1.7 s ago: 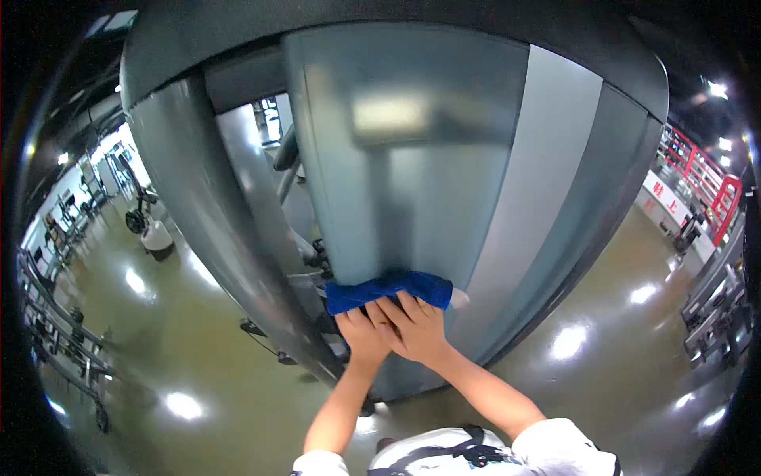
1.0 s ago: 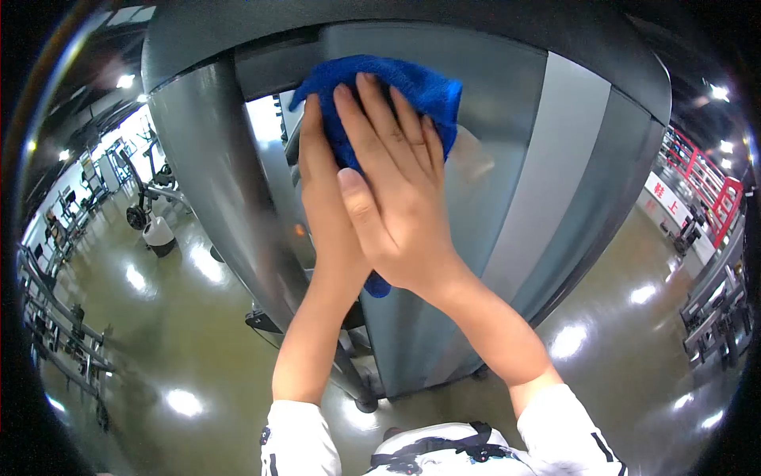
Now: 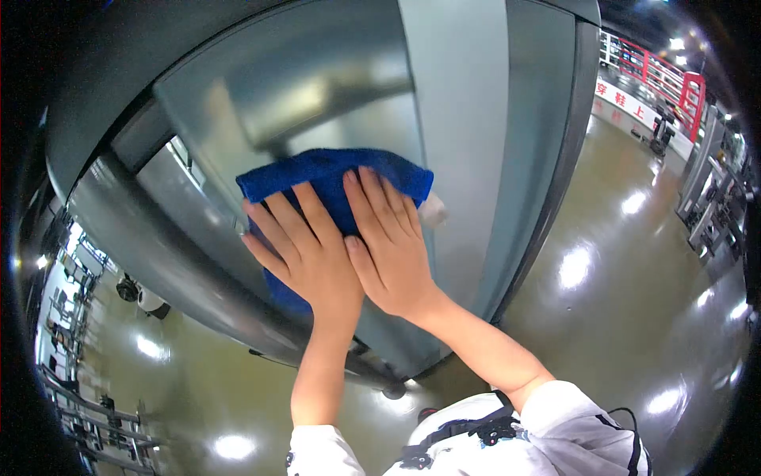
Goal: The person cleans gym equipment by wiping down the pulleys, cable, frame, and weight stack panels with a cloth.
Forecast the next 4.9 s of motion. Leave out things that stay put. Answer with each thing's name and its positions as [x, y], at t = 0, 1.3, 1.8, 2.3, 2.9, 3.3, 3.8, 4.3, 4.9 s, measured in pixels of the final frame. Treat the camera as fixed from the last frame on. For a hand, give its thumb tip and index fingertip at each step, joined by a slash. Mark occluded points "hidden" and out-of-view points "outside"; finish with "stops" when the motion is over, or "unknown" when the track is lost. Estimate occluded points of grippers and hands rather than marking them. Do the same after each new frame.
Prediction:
blue cleaning cloth: [335, 202] [529, 82] [554, 126] [555, 136] [522, 237] [558, 194] [573, 139] [582, 106] [598, 87]
left hand: [336, 212]/[296, 179] [529, 68]/[530, 27] [562, 125]/[565, 91] [575, 130]/[578, 99] [535, 231]/[543, 210] [567, 201]/[564, 176] [581, 139]/[555, 121] [590, 107]/[570, 77] [599, 81]/[568, 64]
right hand: [352, 241]/[352, 181] [536, 86]/[544, 42] [569, 131]/[578, 97] [571, 133]/[563, 108] [538, 231]/[536, 216] [573, 207]/[572, 194] [585, 158]/[581, 138] [607, 156]/[602, 140] [616, 165]/[618, 148]

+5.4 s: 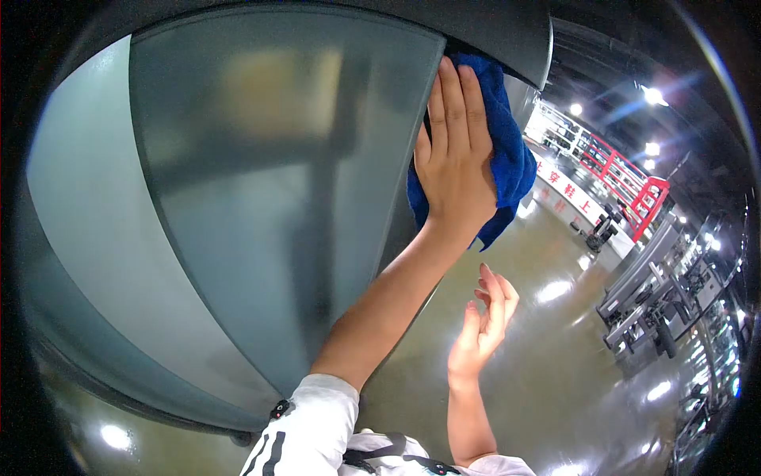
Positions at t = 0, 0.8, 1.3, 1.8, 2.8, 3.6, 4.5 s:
blue cleaning cloth: [482, 149] [442, 241] [440, 250] [405, 290] [414, 212] [344, 373] [478, 225]
left hand: [492, 147]/[456, 74] [452, 251]/[412, 210] [432, 268]/[404, 227] [391, 313]/[377, 296] [365, 370]/[371, 359] [282, 333]/[292, 325] [291, 335]/[302, 326]
right hand: [470, 305]/[486, 272] [451, 310]/[470, 277] [439, 274]/[456, 236] [378, 314]/[373, 290] [397, 178]/[415, 135] [345, 332]/[333, 324] [412, 163]/[406, 120]

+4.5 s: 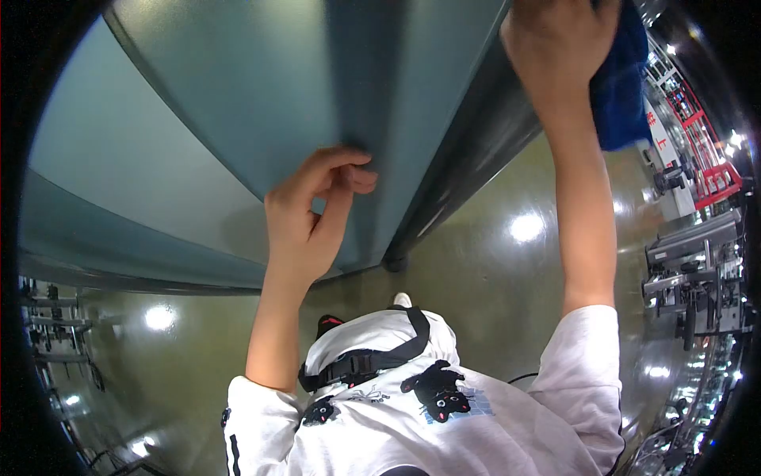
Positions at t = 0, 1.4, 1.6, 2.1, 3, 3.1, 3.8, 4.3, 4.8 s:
blue cleaning cloth: [618, 77] [504, 105] [471, 178] [551, 52] [239, 72] [173, 74] [302, 234] [245, 185] [158, 230]
left hand: [341, 170]/[357, 157] [324, 180]/[340, 163] [332, 173]/[346, 165] [311, 207]/[329, 192] [203, 262]/[214, 249] [181, 272]/[194, 260] [221, 290]/[229, 283] [235, 299]/[243, 293] [230, 278]/[228, 259]
right hand: outside [492, 87]/[564, 76] [502, 154]/[520, 148] [479, 58]/[546, 6] [201, 141]/[202, 42] [158, 129]/[152, 24] [295, 256]/[271, 252] [237, 224]/[221, 193] [168, 255]/[128, 253]

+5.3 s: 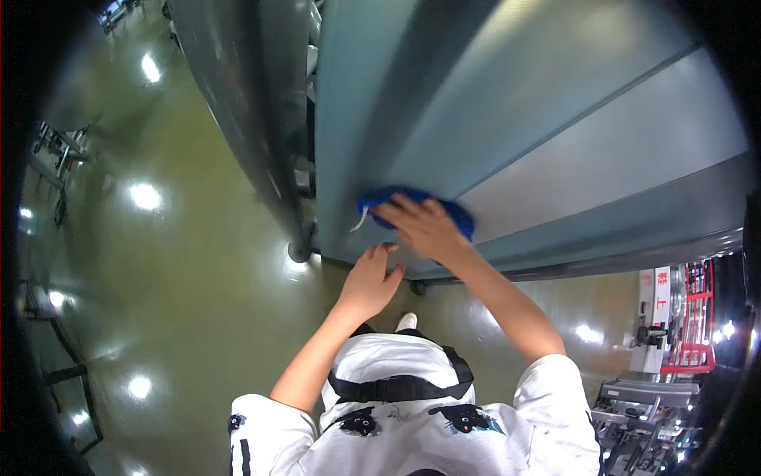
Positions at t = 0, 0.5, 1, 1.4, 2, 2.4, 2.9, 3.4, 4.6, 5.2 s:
blue cleaning cloth: [416, 211] [593, 191] [479, 227] [447, 261] [518, 196] [420, 245] [513, 244] [503, 214] [509, 296] [494, 304]
left hand: [400, 268]/[393, 250] [391, 259]/[395, 252] [414, 261]/[416, 256] [429, 277]/[429, 271] [450, 289]/[452, 279] [434, 319]/[428, 310] [463, 291]/[460, 265] [474, 290]/[474, 272] [505, 300]/[501, 291] [480, 290]/[473, 287]
right hand: [399, 226]/[378, 207] [602, 172]/[654, 161] [454, 232]/[480, 211] [452, 272]/[455, 258] [477, 199]/[519, 171] [414, 257]/[401, 241] [506, 260]/[516, 243] [476, 229]/[498, 206] [543, 282]/[525, 273] [519, 305]/[513, 301]

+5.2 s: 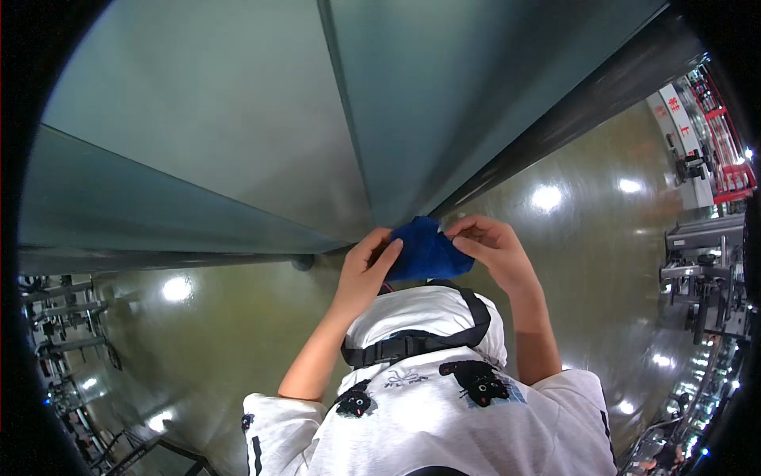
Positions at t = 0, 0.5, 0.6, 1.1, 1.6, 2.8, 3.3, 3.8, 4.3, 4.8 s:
blue cleaning cloth: [424, 251] [424, 247] [422, 256] [419, 260] [436, 230] [433, 240] [406, 241] [389, 254] [399, 225] [402, 214]
left hand: [397, 244]/[394, 242] [381, 248]/[393, 251] [396, 249]/[411, 256] [416, 259]/[413, 251] [391, 255]/[384, 229] [389, 252]/[385, 235] [381, 248]/[376, 231] [373, 249]/[372, 231] [358, 247]/[354, 217] [343, 227]/[336, 216]
right hand: [457, 238]/[450, 234] [459, 232]/[451, 227] [455, 238]/[447, 231] [437, 262]/[425, 253] [484, 235]/[480, 214] [504, 224]/[503, 212] [434, 262]/[435, 234] [426, 255]/[425, 223] [453, 223]/[451, 198] [457, 229]/[464, 181]

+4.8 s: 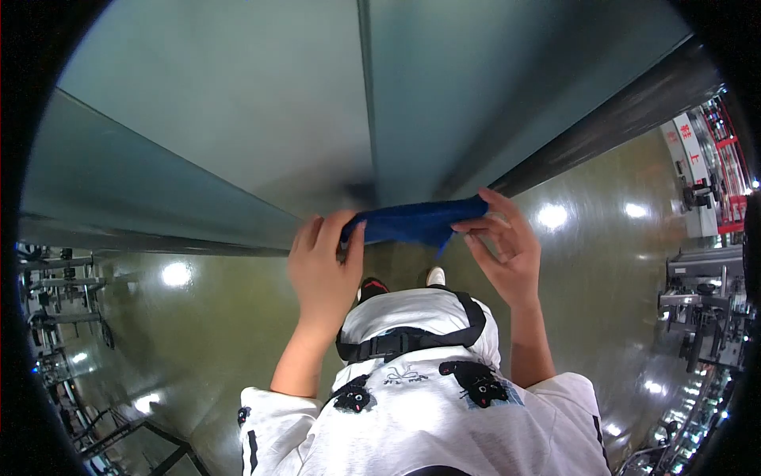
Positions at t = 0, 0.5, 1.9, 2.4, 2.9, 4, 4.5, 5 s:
blue cleaning cloth: [415, 223] [475, 48] [320, 171] [167, 188] [204, 208] [399, 205] [380, 206] [387, 208]
left hand: [356, 230]/[350, 219] [380, 97]/[308, 4] [320, 226]/[279, 200] [200, 224]/[150, 219] [214, 247]/[178, 237] [351, 239]/[343, 212] [368, 220]/[355, 214] [366, 225]/[358, 214]
right hand: [466, 242]/[477, 196] [486, 114]/[694, 169] [334, 201]/[307, 184] [199, 225]/[158, 218] [249, 227]/[208, 230] [404, 210]/[398, 185] [383, 221]/[387, 211] [377, 227]/[379, 218]

